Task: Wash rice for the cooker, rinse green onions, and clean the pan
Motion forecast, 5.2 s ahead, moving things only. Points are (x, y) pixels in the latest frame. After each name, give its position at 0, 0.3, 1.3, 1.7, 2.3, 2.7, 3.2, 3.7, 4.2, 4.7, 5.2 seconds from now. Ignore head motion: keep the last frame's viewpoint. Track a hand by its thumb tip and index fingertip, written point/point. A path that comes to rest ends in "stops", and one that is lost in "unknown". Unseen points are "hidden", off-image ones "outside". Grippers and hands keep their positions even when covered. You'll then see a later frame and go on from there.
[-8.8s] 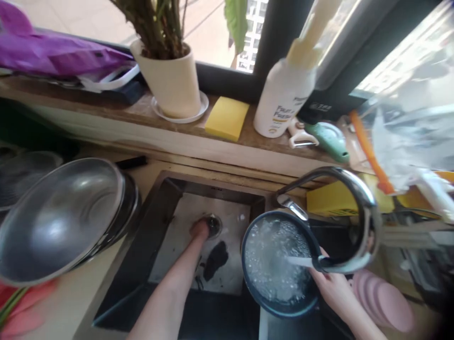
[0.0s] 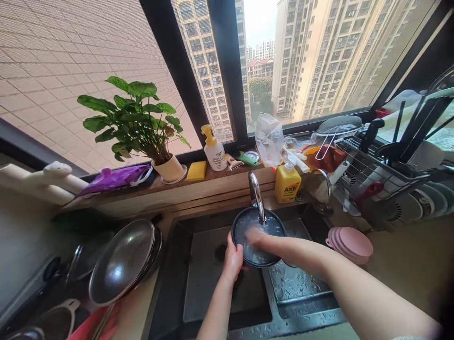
rice cooker inner pot: (258, 237) (256, 237) (261, 238) (263, 247) (273, 257) (277, 257) (281, 259) (284, 263) (284, 266) (279, 273) (278, 278)
left hand: (239, 245)/(230, 230) (243, 244)/(241, 236) (263, 256)/(255, 258) (246, 269)/(247, 270) (261, 284)/(257, 282) (270, 283)/(262, 281) (276, 283)/(267, 279) (280, 283)/(271, 281) (284, 287)/(275, 286) (280, 294)/(271, 294) (282, 301)/(270, 299)

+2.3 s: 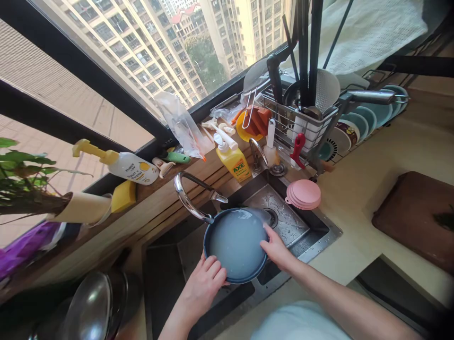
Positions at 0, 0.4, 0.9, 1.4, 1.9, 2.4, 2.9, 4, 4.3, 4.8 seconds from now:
rice cooker inner pot: (236, 245) (239, 245) (243, 245) (245, 247) (243, 253) (239, 262) (241, 266) (245, 267) (245, 266) (247, 264)
left hand: (228, 279)/(221, 281) (232, 277)/(223, 280) (237, 274)/(227, 276) (238, 275)/(229, 278) (239, 281)/(228, 286) (235, 290)/(224, 297) (239, 294)/(226, 300) (251, 293)/(238, 297) (253, 290)/(241, 293) (257, 288)/(244, 290)
right hand: (262, 242)/(256, 223) (264, 246)/(259, 230) (266, 249)/(261, 231) (267, 253)/(262, 233) (268, 259)/(259, 239) (265, 267)/(255, 250) (259, 242)/(256, 247) (256, 230)/(254, 233) stops

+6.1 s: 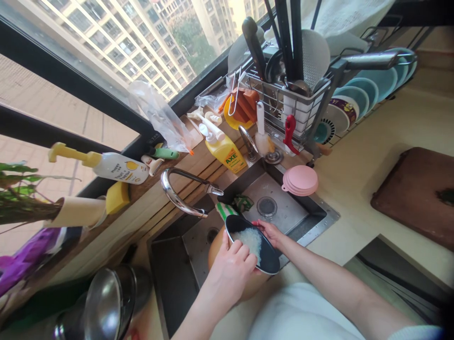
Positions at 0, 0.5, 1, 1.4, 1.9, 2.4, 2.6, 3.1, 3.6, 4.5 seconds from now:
rice cooker inner pot: (248, 248) (248, 248) (249, 247) (249, 247) (250, 247) (251, 246) (250, 246) (251, 246) (251, 246) (264, 266)
left hand: (260, 264)/(248, 268) (260, 262)/(251, 267) (262, 262)/(253, 265) (263, 262)/(252, 264) (266, 262)/(255, 264) (267, 261)/(257, 263) (267, 262)/(257, 263) (269, 263)/(258, 264) (269, 262)/(258, 262) (267, 315)/(261, 321)
right hand: (257, 220)/(254, 223) (257, 221)/(254, 224) (257, 221)/(254, 223) (256, 222)/(253, 224) (256, 221)/(254, 224) (255, 221)/(254, 224) (256, 222)/(253, 224) (256, 222)/(253, 225) (256, 223)/(254, 225) (243, 231)/(239, 232)

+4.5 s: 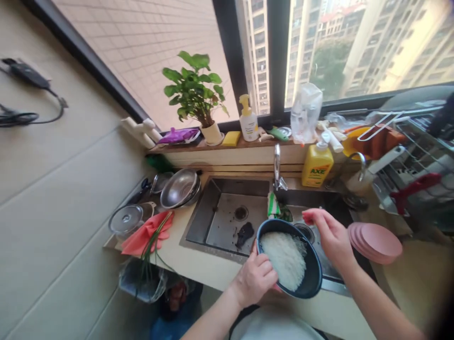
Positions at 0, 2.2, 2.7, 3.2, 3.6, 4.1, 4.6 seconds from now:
rice cooker inner pot: (288, 259) hidden (267, 262) (267, 262) (267, 262) (267, 262) (266, 266)
clear water pitcher with white lid: hidden hidden hidden hidden outside outside (364, 331)

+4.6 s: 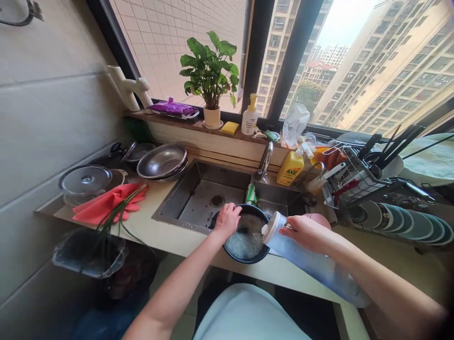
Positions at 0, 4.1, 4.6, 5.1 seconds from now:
rice cooker inner pot: (245, 234) (279, 216) stops
left hand: (239, 217)/(242, 211) (268, 219)/(253, 211) unknown
right hand: (281, 229)/(294, 236) (267, 202)/(269, 204) (270, 210)/(268, 213) (265, 204)/(265, 208)

